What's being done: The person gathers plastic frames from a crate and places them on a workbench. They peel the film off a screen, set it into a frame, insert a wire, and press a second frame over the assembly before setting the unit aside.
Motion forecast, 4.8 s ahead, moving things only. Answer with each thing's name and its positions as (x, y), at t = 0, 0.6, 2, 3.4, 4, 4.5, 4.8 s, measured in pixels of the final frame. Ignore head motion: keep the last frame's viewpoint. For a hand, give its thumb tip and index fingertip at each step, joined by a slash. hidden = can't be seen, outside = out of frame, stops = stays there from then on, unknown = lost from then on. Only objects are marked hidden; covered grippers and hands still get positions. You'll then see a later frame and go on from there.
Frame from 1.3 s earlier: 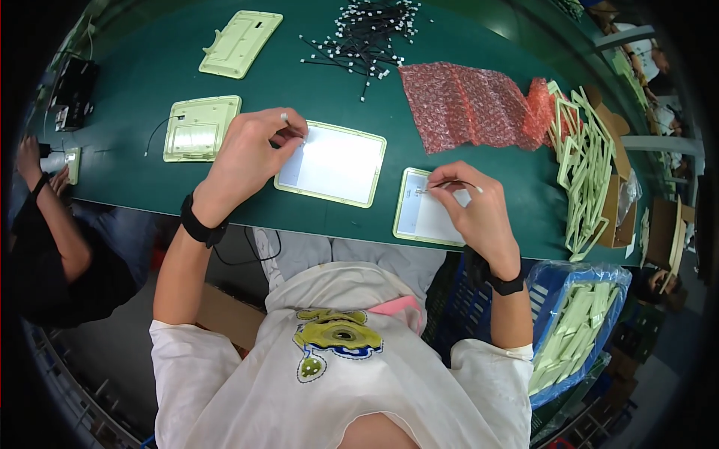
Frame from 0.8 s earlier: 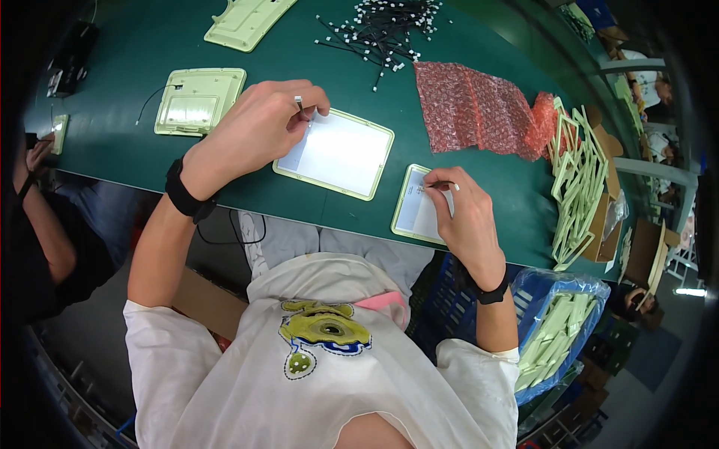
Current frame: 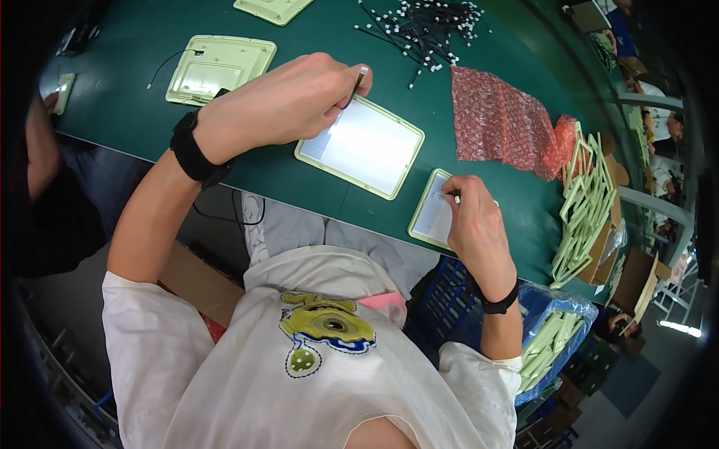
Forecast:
pale green plastic back cover: (273, 7) (273, 7) outside (541, 6) (383, 119) (355, 144) (353, 146)
left hand: (336, 95)/(353, 92) (331, 103)/(350, 89) outside (509, 10)/outside (339, 108)/(361, 91) (307, 162)/(338, 98) (303, 164)/(338, 109)
right hand: (453, 199)/(454, 188) (450, 196)/(453, 186) (509, 190)/(518, 165) (476, 94)/(569, 22) (406, 186)/(404, 92) (378, 193)/(369, 127) (379, 196)/(375, 130)

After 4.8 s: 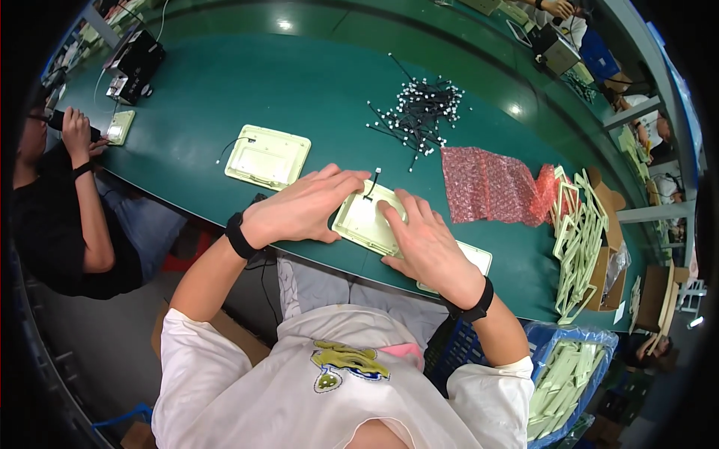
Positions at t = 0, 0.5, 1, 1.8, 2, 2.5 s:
black wire with white connector: (373, 184) (377, 174) (365, 156) (208, 109) (255, 111) (255, 111)
pale green plastic back cover: (371, 219) (371, 219) (354, 202) (220, 149) (259, 158) (259, 158)
white screen in pale green frame: (370, 222) (371, 221) (357, 207) (218, 151) (258, 161) (258, 161)
assembled pale green unit with wire: (267, 157) (267, 157) (267, 157) (178, 144) (205, 151) (205, 151)
pale green plastic back cover: hidden hidden hidden (576, 359) (560, 362) (612, 371)
left hand: (334, 234)/(359, 192) (338, 237)/(366, 190) (319, 226)/(358, 151) (185, 164)/(189, 100) (333, 246)/(376, 184) (452, 261)/(465, 251)
right hand: (393, 257)/(386, 206) (385, 262)/(383, 207) (408, 242)/(417, 189) (555, 367)/(566, 360) (544, 373)/(555, 370) (593, 396)/(597, 389)

